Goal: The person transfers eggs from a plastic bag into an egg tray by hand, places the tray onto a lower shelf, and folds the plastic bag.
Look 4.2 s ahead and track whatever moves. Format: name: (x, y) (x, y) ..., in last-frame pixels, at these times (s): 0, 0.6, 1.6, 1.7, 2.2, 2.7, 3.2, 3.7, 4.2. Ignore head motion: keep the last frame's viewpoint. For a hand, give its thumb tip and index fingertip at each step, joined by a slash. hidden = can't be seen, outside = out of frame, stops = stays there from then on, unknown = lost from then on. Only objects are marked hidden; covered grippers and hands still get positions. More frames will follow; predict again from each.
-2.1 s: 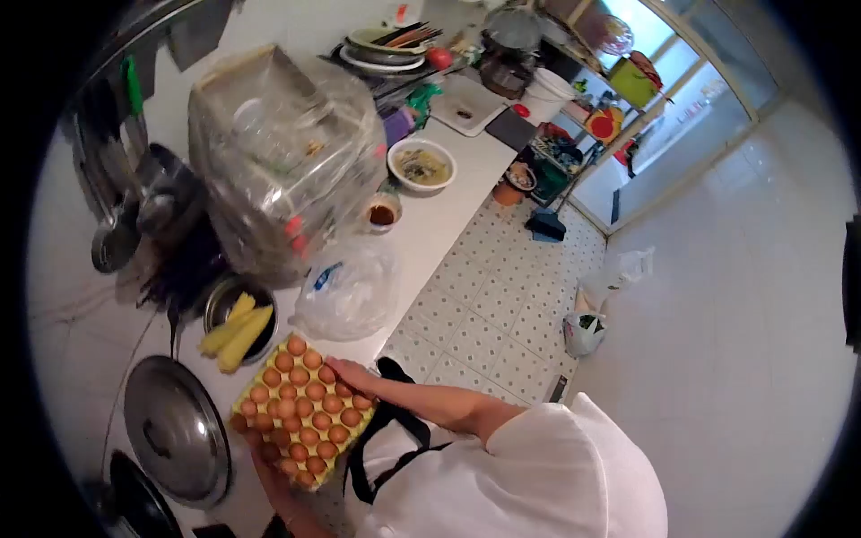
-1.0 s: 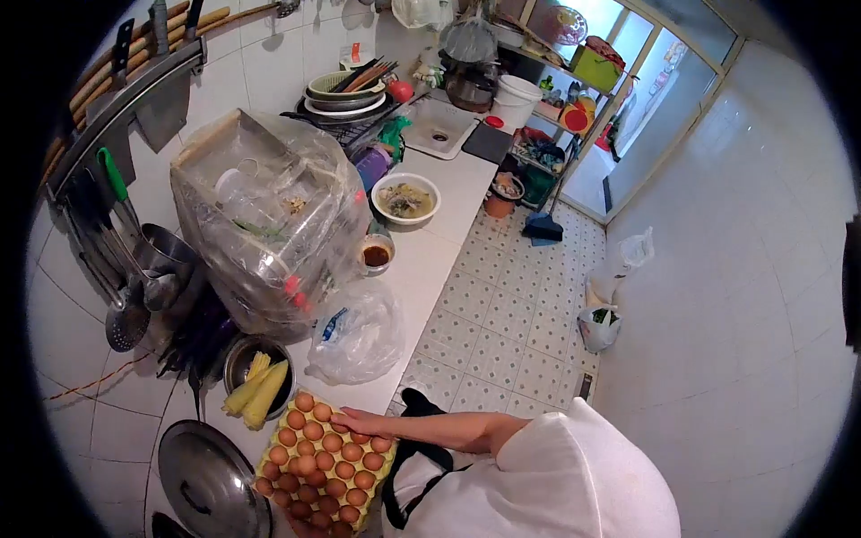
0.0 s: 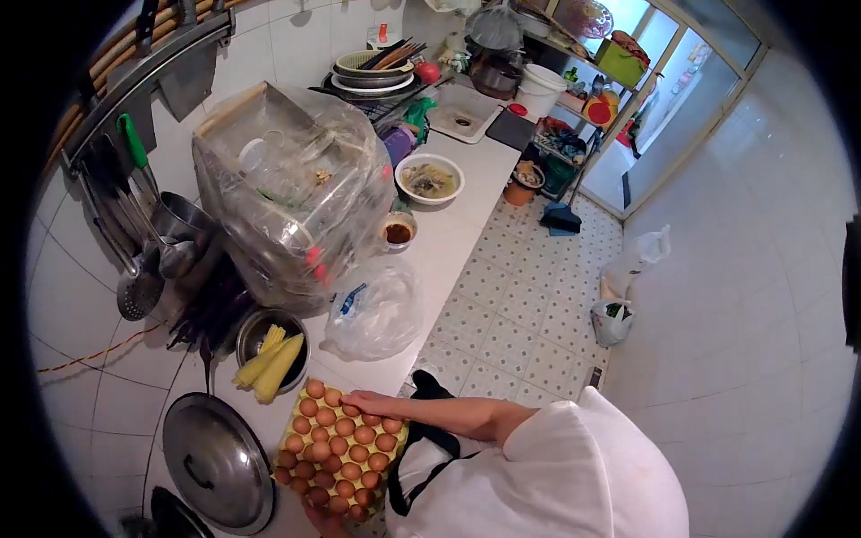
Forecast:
yellow tray of brown eggs: (339, 449) (340, 449) (410, 411) (445, 380) (522, 231) (534, 156) (513, 144) (501, 148) (496, 155)
right hand: (342, 398)/(346, 408) (341, 399)/(342, 405) (464, 349)/(442, 333) (514, 307)/(488, 304) (579, 195)/(569, 202) (574, 126)/(567, 131) (536, 110)/(530, 116) (520, 110)/(515, 117) (568, 85)/(562, 87)

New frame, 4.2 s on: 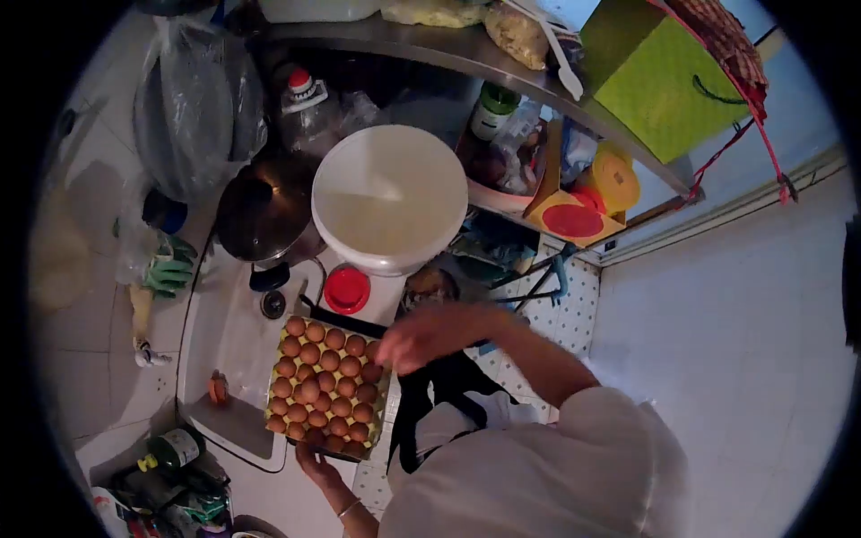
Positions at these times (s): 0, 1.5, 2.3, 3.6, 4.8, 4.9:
green bottle with white label: (492, 112) (459, 95) (419, 102) hidden (435, 92) (435, 92)
red onion: (486, 164) hidden hidden hidden hidden (507, 152)
left hand: (300, 446)/(298, 438) (355, 399)/(349, 393) (379, 399)/(369, 396) (378, 347)/(372, 336) stops
right hand: (403, 374)/(387, 360) (495, 82)/(497, 74) (433, 80)/(436, 71) (460, 144)/(482, 118) (485, 174)/(502, 126) (497, 164)/(517, 125)

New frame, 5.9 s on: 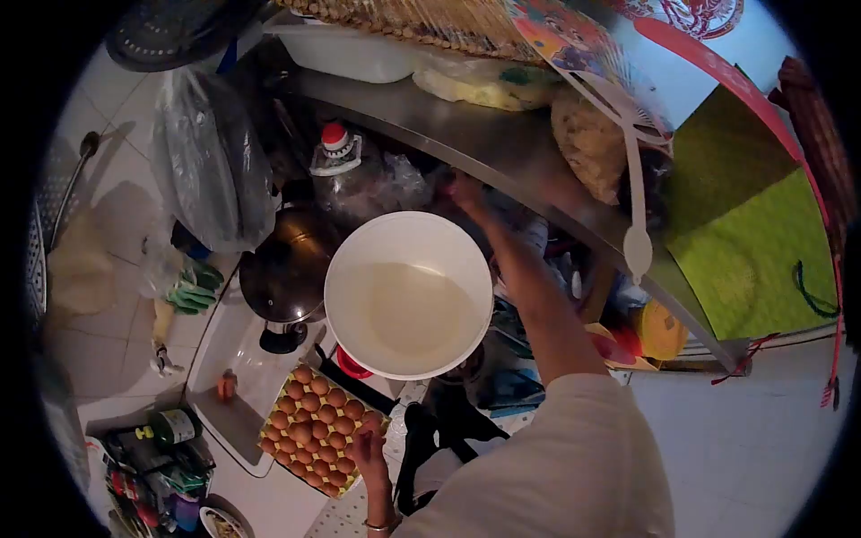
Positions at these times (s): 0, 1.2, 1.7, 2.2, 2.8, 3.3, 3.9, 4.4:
pink cardboard box of odds and ends: (545, 262) (545, 262) (545, 262) (545, 262) (547, 270) (538, 261) (540, 260) (580, 262)
white plastic bucket: (408, 295) (408, 295) (408, 295) (408, 295) (408, 295) (408, 297) (409, 300) (449, 304)
left hand: (379, 432)/(374, 423) (393, 429)/(390, 416) (386, 423)/(387, 412) (396, 397)/(386, 376) (399, 395)/(393, 373) (396, 368)/(388, 350) (392, 366)/(391, 352) (345, 470)/(339, 461)
right hand: (441, 184)/(455, 162) (573, 212)/(577, 204) (531, 185)/(533, 179) (455, 191)/(459, 187) (507, 269)/(520, 253) (506, 296)/(504, 290) (509, 291)/(508, 285) (542, 354)/(547, 351)

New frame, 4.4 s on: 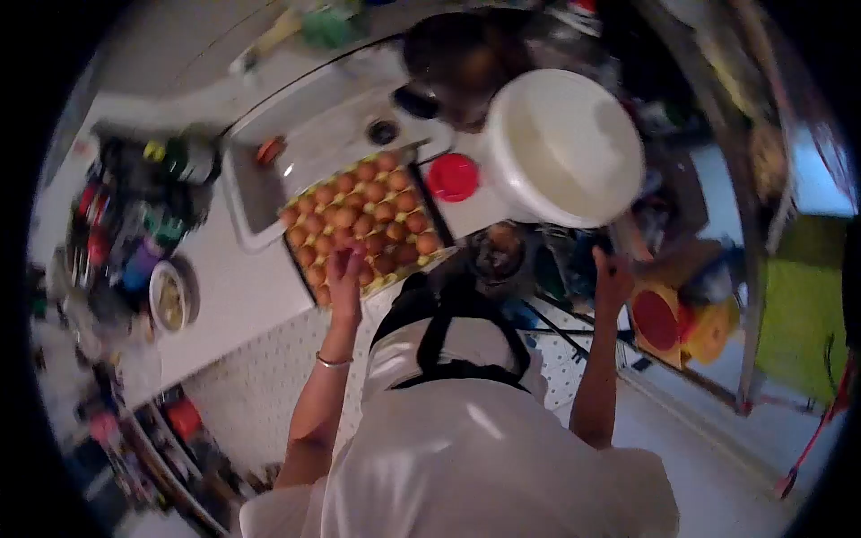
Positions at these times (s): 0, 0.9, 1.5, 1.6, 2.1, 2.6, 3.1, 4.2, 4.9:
yellow tray of brown eggs: (359, 227) (361, 234) (351, 237) (348, 240) (325, 222) (569, 231) (646, 176) (660, 159) (655, 164)
left hand: (356, 252)/(353, 242) (304, 250)/(313, 244) (287, 255)/(293, 244) (288, 258)/(288, 245) (253, 266)/(237, 215) (500, 212)/(489, 155) (632, 116)/(604, 95) (655, 98)/(661, 98) (659, 100)/(663, 102)
right hand: (599, 258)/(602, 261) (414, 209)/(426, 213) (419, 222)/(431, 218) (420, 223)/(433, 218) (414, 241)/(454, 228) (651, 285)/(654, 279) (694, 232)/(690, 228) (708, 218)/(705, 215) (701, 208)/(698, 206)

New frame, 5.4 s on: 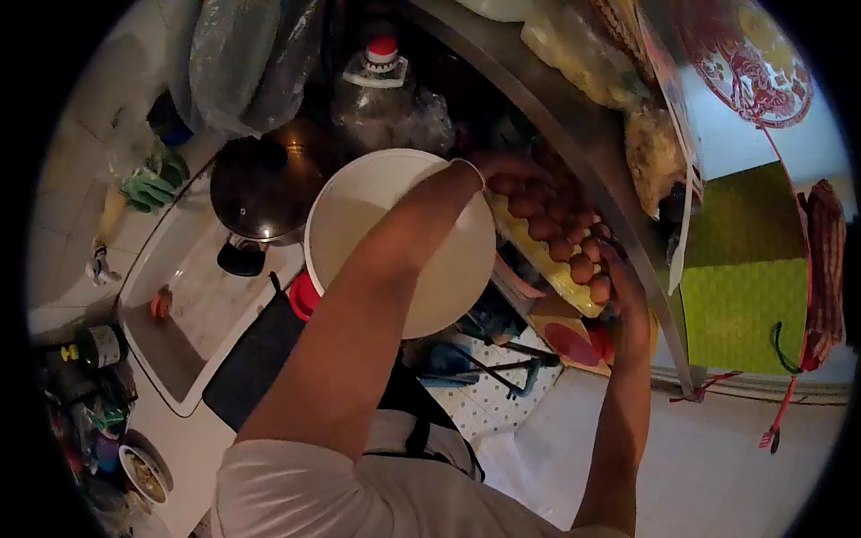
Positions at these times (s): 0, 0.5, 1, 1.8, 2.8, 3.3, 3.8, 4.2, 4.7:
left hand: (547, 176)/(547, 172) (554, 183)/(557, 163) (554, 184)/(560, 158) (543, 193)/(554, 164) (487, 218)/(515, 182) (497, 216)/(542, 163) (552, 295)/(551, 271) (524, 250)/(513, 250) (532, 260)/(523, 244)
right hand: (603, 243)/(598, 241) (594, 239)/(594, 238) (587, 238)/(585, 235) (570, 242)/(586, 241) (531, 294)/(566, 250) (545, 282)/(563, 252) (524, 367)/(551, 350) (600, 370)/(605, 369) (587, 358)/(607, 364)

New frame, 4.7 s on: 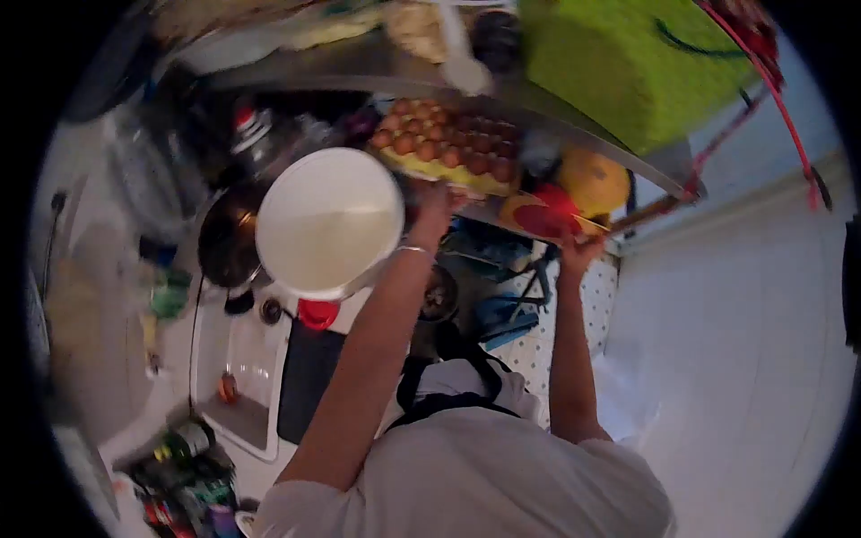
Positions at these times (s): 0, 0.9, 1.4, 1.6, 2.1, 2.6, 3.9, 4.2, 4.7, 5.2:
pink cardboard box of odds and ends: (451, 192) (419, 220) hidden hidden hidden hidden hidden hidden hidden hidden
yellow box with red circle: (549, 215) (532, 231) stops
flat black pouch: (309, 383) (309, 383) (313, 392) (302, 400) stops
left hand: (447, 172)/(438, 166) (330, 461)/(325, 456) (346, 455)/(329, 449) (371, 467)/(357, 464) (411, 515)/(404, 513) outside outside outside outside outside
right hand: (567, 226)/(597, 223) (389, 270)/(395, 256) (336, 333)/(322, 314) (324, 380)/(302, 365) (327, 430)/(298, 413) outside outside outside outside outside

